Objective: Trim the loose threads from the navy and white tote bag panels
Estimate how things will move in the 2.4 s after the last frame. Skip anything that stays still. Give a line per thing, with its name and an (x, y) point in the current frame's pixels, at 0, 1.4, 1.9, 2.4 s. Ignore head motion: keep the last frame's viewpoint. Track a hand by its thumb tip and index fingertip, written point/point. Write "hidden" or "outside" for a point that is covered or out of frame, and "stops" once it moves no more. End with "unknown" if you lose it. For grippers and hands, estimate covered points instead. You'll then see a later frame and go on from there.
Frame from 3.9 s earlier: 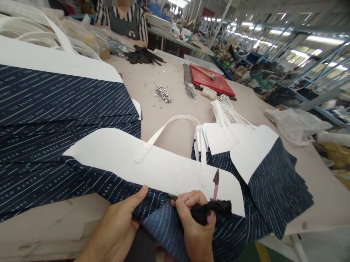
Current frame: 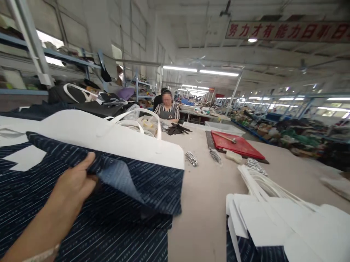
navy and white tote bag panel: (118, 167) (175, 170) stops
navy and white tote bag panel: (312, 244) outside outside outside
left hand: (115, 159)/(112, 154) (306, 237)/(305, 243) (159, 213)/(152, 208) outside/(149, 245)

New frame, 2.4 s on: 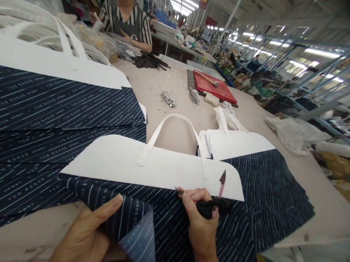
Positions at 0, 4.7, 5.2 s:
navy and white tote bag panel: (153, 200) (55, 121) (55, 121)
navy and white tote bag panel: (260, 175) (256, 174) (261, 161)
left hand: (123, 194)/(115, 178) (225, 159)/(219, 161) (214, 130)/(209, 136)

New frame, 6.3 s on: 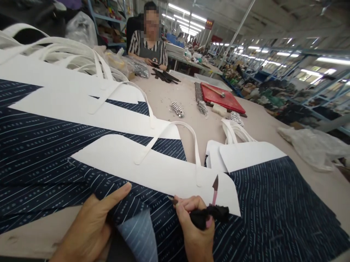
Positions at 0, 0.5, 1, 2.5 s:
thread snips with pink tool and black wrap: (206, 215) (206, 209) (202, 211) (200, 219)
navy and white tote bag panel: (153, 202) (150, 201) (150, 200) (135, 219)
left hand: (131, 185)/(124, 174) (130, 188)/(128, 180) unknown
right hand: (180, 203)/(184, 216) (180, 199)/(185, 211) (178, 202)/(183, 214) (175, 209)/(179, 226)

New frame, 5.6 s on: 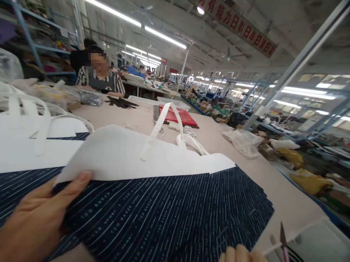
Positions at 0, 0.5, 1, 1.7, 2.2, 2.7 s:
thread snips with pink tool and black wrap: hidden (150, 244) (125, 241) (119, 253) (120, 251) (115, 258)

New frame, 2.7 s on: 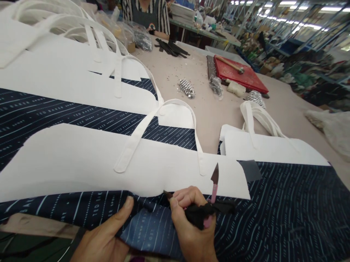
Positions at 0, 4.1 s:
thread snips with pink tool and black wrap: (204, 212) (222, 212)
navy and white tote bag panel: (142, 200) (80, 101)
navy and white tote bag panel: (284, 186) (162, 193)
left hand: (137, 196)/(134, 185) (136, 182)/(125, 162)
right hand: (176, 198)/(181, 217) (193, 196)/(198, 212)

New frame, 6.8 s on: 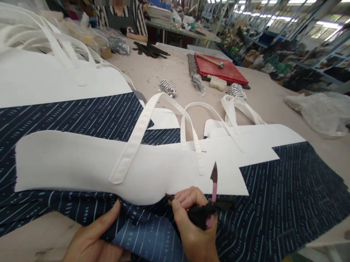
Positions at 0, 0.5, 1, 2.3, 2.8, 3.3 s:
thread snips with pink tool and black wrap: (205, 211) (238, 213) (270, 214) (215, 214) (213, 213) (211, 213)
navy and white tote bag panel: (142, 206) (94, 167) (39, 124) stops
navy and white tote bag panel: (252, 175) (252, 175) (210, 190) (146, 210) (149, 198) (148, 200)

